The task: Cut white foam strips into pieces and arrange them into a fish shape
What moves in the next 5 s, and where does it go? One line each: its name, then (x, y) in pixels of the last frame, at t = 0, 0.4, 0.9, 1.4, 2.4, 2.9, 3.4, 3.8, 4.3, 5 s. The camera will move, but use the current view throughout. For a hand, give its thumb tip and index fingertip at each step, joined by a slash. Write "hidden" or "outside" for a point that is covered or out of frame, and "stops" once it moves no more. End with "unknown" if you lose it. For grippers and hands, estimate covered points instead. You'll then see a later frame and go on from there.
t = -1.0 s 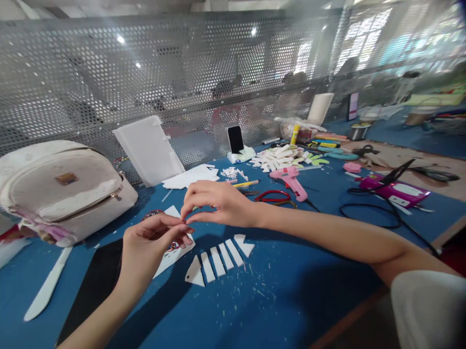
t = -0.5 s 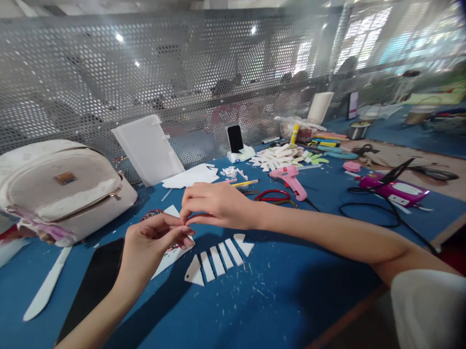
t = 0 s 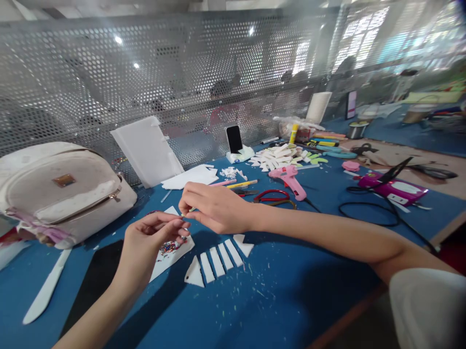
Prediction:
yellow-green pen: hidden (182, 215) (186, 213) (187, 212) (192, 208) (186, 213) (189, 210) (187, 211) (189, 211) (196, 205)
left hand: (183, 219)/(180, 222) (174, 215)/(171, 216) (174, 216)/(168, 218) (178, 221)/(174, 223) (178, 222)/(174, 227) (167, 213)/(166, 223) (158, 208)/(156, 213) (147, 214)/(140, 217) (148, 217)/(145, 221) (158, 208)/(158, 198)
right hand: (186, 215)/(187, 218) (186, 217)/(188, 220) (185, 206)/(184, 210) (186, 204)/(184, 208) (184, 214)/(180, 206) (185, 212)/(188, 211) (188, 206)/(194, 205) (194, 216)/(197, 217) (194, 216)/(198, 218) (213, 155)/(210, 161)

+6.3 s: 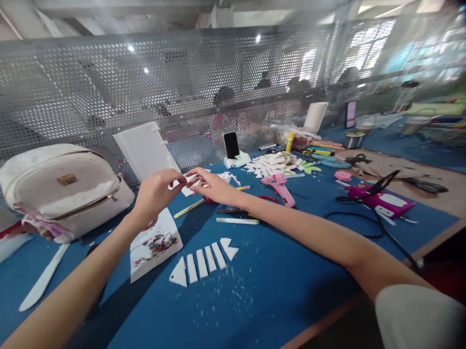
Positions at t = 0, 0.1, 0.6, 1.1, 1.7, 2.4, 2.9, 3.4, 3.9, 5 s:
thin clear thread: hidden (184, 185) (177, 222) (199, 254) (201, 256) (205, 252) (205, 247) (214, 237) (202, 232) (201, 232)
left hand: (187, 183)/(183, 183) (182, 184)/(180, 185) (136, 241)/(140, 244) (162, 266)/(167, 271) (163, 272)/(168, 276) (172, 272)/(176, 274) (173, 258)/(174, 267) (209, 242)/(212, 239) (177, 235)/(179, 241) (180, 244)/(183, 248)
right hand: (191, 188)/(186, 179) (189, 187)/(188, 187) (214, 207)/(216, 208) (234, 239)/(236, 245) (234, 242)/(237, 245) (236, 240)/(242, 244) (232, 238)/(237, 241) (221, 236)/(225, 238) (227, 226)/(229, 231) (218, 218)/(220, 218)

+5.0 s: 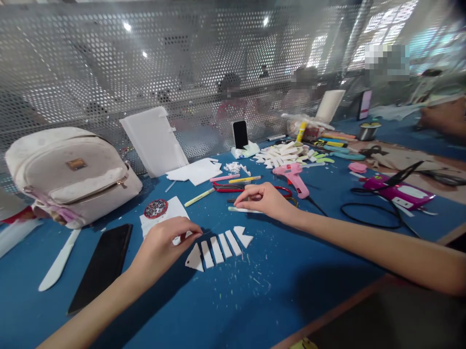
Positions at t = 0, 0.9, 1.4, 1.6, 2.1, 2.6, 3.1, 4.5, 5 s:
scissors with yellow and red handles: (291, 200) (291, 200) (291, 200) (291, 200) (291, 200) (291, 200) (291, 200) (291, 200) (261, 199)
thin clear thread: (218, 219) (221, 230) (232, 220) (223, 225) (218, 239) (219, 240) (222, 236) (206, 215) (184, 198)
left hand: (198, 230)/(200, 235) (189, 240)/(199, 234) (215, 225)/(220, 228) (195, 231)/(201, 231) (188, 252)/(194, 250) (182, 262)/(196, 257) (196, 257)/(205, 245) (200, 217)/(204, 221) (183, 197)/(182, 198)
right hand: (235, 206)/(235, 206) (242, 226)/(244, 227) (245, 213)/(248, 216) (245, 218)/(247, 220) (243, 226)/(245, 228) (246, 227)/(247, 232) (243, 225)/(243, 229) (262, 199)/(261, 190) (284, 198)/(277, 200)

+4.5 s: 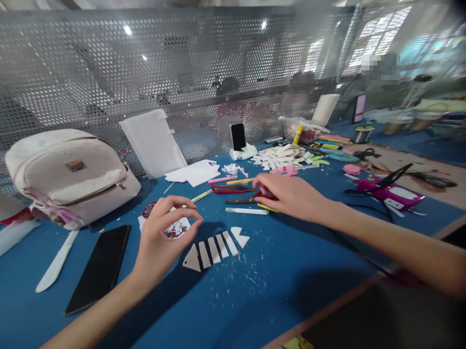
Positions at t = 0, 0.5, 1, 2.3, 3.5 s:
scissors with yellow and red handles: (256, 202) (258, 200) (267, 195) (229, 223) (270, 206)
thin clear thread: (203, 215) (181, 198) (180, 197) (199, 202) hidden
left hand: (197, 217)/(201, 221) (181, 198)/(180, 199) (179, 195)/(179, 198) (194, 201)/(196, 204) (170, 205)/(172, 206)
right hand: (258, 200)/(257, 192) (280, 199)/(273, 201) (259, 203)/(273, 207) (212, 217)/(235, 243) (277, 211)/(285, 208)

